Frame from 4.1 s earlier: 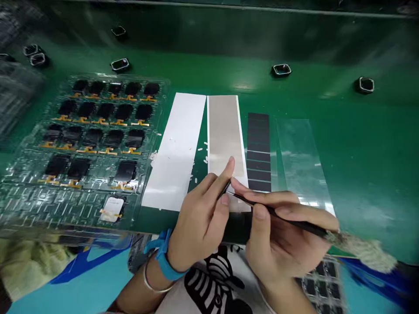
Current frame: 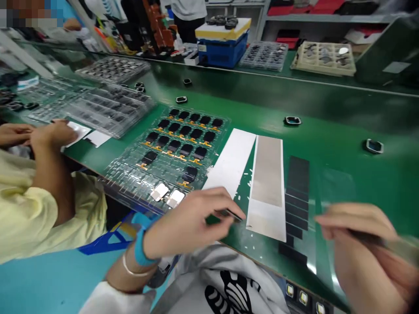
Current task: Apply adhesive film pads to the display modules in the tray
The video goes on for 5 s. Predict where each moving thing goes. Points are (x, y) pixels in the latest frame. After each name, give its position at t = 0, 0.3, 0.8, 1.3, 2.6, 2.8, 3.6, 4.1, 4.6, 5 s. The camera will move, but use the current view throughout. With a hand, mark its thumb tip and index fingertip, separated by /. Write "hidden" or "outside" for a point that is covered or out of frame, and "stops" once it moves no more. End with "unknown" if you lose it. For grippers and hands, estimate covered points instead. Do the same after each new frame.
black tweezers with wrapped handle: (373, 241) (300, 245) (279, 243) (270, 240) (302, 200) (298, 204) (292, 209) (289, 204) (339, 239) (337, 238)
display module with orange flex cable: (230, 214) (261, 206) (261, 203) (259, 207) (261, 204) (261, 203) (264, 205) (264, 205) (264, 233) (268, 225)
left hand: (228, 216)/(245, 219) (265, 205)/(263, 204) (264, 206)/(264, 208) (263, 208)/(264, 210) (262, 207)/(258, 204) (259, 204)/(257, 205) (256, 201)/(257, 205) (260, 204)/(257, 204) (263, 260)/(268, 264) (258, 252)/(268, 259)
right hand: (324, 220)/(312, 220) (281, 215)/(283, 211) (284, 217)/(275, 205) (276, 215)/(267, 203) (269, 204)/(267, 213) (266, 204)/(262, 211) (266, 204)/(262, 209) (272, 198)/(267, 204) (298, 231)/(300, 227) (302, 227)/(306, 229)

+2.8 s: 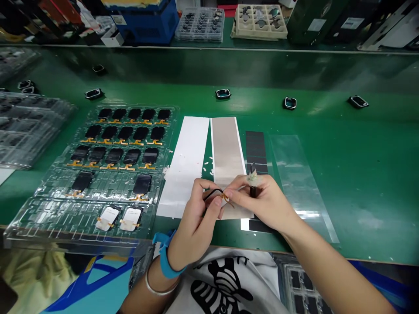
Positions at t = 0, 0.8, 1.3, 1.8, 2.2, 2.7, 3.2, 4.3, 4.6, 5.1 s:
black tweezers with wrapped handle: (253, 181) (249, 188) (246, 184) (293, 200) (291, 200) (293, 212) (292, 214) (291, 214) (291, 212) (326, 218)
display module with orange flex cable: (213, 196) (216, 196) (216, 196) (226, 223) (226, 215) (226, 202) (226, 200) (226, 201) (225, 203) (243, 221)
left hand: (218, 195)/(218, 195) (216, 192)/(218, 194) (221, 193)/(218, 193) (236, 245)/(242, 246) (231, 238)/(242, 240) (222, 195)/(227, 194) (220, 194)/(227, 192) (223, 197)/(227, 196) (226, 199)/(226, 198) (246, 225)/(252, 218)
right hand: (222, 193)/(224, 199) (224, 192)/(223, 198) (229, 184)/(226, 191) (262, 204)/(262, 201) (263, 200)/(267, 201) (264, 203)/(274, 207) (265, 205)/(276, 207) (260, 203)/(272, 208) (260, 203)/(272, 206) (288, 215)/(294, 212)

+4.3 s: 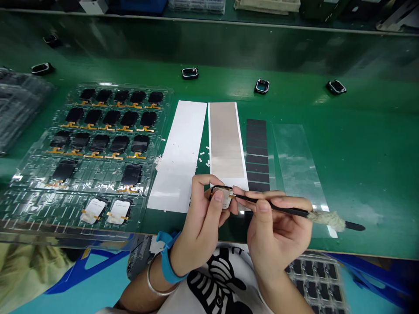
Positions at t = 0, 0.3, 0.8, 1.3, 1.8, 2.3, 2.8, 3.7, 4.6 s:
black tweezers with wrapped handle: (295, 212) (295, 210) (330, 215) (321, 212) (319, 210) (319, 209) (320, 208) (369, 231) (315, 224)
display module with orange flex cable: (222, 195) (221, 197) (240, 216) (252, 220) (252, 221) (253, 222) (252, 222) (234, 206) (229, 191)
left hand: (219, 191)/(223, 189) (222, 193)/(222, 192) (243, 220)/(250, 213) (254, 224)/(257, 221) (253, 223)/(255, 223) (252, 224)/(254, 225) (251, 224)/(255, 222) (248, 207)/(256, 200) (234, 194)/(246, 163)
right hand: (260, 198)/(274, 204) (260, 198)/(273, 202) (288, 210)/(295, 208) (283, 207)/(290, 206) (281, 205)/(288, 204) (283, 203)/(290, 204) (282, 203)/(290, 203) (316, 214)/(339, 224) (265, 200)/(287, 209)

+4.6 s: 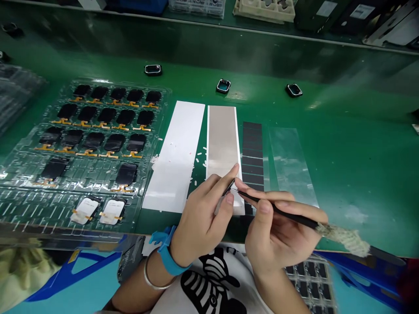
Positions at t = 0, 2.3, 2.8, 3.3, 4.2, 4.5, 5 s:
black tweezers with wrapped handle: (306, 222) hidden hidden hidden (243, 208) (203, 153) (256, 158)
display module with orange flex cable: (226, 191) (44, 216) (58, 209) stops
display module with orange flex cable: (54, 168) (54, 168) (52, 167) (170, 192) (213, 190) (222, 204) (206, 189)
left hand: (231, 194)/(243, 164) (45, 212)/(59, 200) (57, 169)/(55, 159) (174, 192)/(178, 192) (224, 188)/(227, 191) (233, 203)/(236, 207) (212, 182)/(206, 182)

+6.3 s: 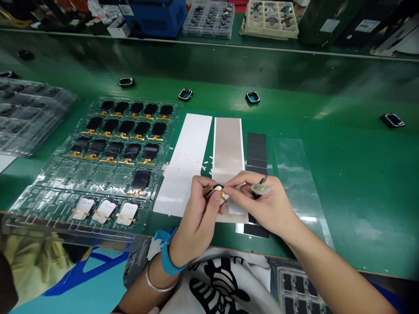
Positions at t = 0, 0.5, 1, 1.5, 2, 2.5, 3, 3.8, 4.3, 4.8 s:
black tweezers with wrapped handle: (259, 188) (251, 161) (284, 206) (275, 204) (299, 217) (296, 218) (295, 218) (323, 225) (312, 227) (307, 224)
display module with orange flex cable: (217, 194) (217, 192) (217, 195) (218, 199) (219, 202) (224, 205) (225, 205) (220, 206) (245, 222) (243, 218)
left hand: (216, 190)/(216, 193) (220, 189)/(217, 191) (215, 243)/(223, 244) (213, 246)/(227, 246) (221, 196)/(225, 196) (224, 198)/(228, 201) (223, 197)/(229, 200) (230, 201)/(221, 200) (248, 227)/(252, 227) (246, 222)/(247, 223)
right hand: (224, 191)/(225, 193) (241, 173)/(236, 186) (249, 208)/(253, 204) (246, 205)/(252, 205) (266, 207)/(279, 212) (261, 206)/(273, 211) (259, 205)/(272, 210) (283, 209)/(299, 213) (270, 223)/(275, 220) (270, 221)/(277, 219)

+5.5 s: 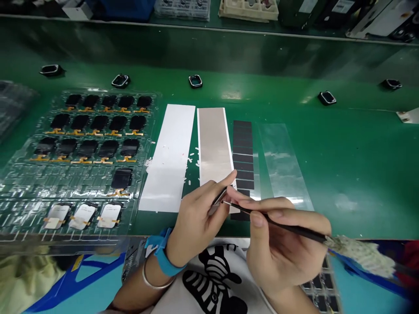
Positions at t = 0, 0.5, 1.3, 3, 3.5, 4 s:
black tweezers with wrapped handle: (308, 233) (296, 223) (294, 219) hidden hidden (275, 204)
display module with orange flex cable: (219, 199) (220, 193) (220, 193) outside outside (5, 228)
left hand: (225, 199)/(240, 172) (225, 199)/(231, 164) (224, 196)/(230, 163) outside/(1, 206) (64, 183)/(63, 175) (120, 180)/(124, 166)
right hand: (249, 215)/(275, 218) (244, 204)/(264, 209) (244, 202)/(262, 206) unknown

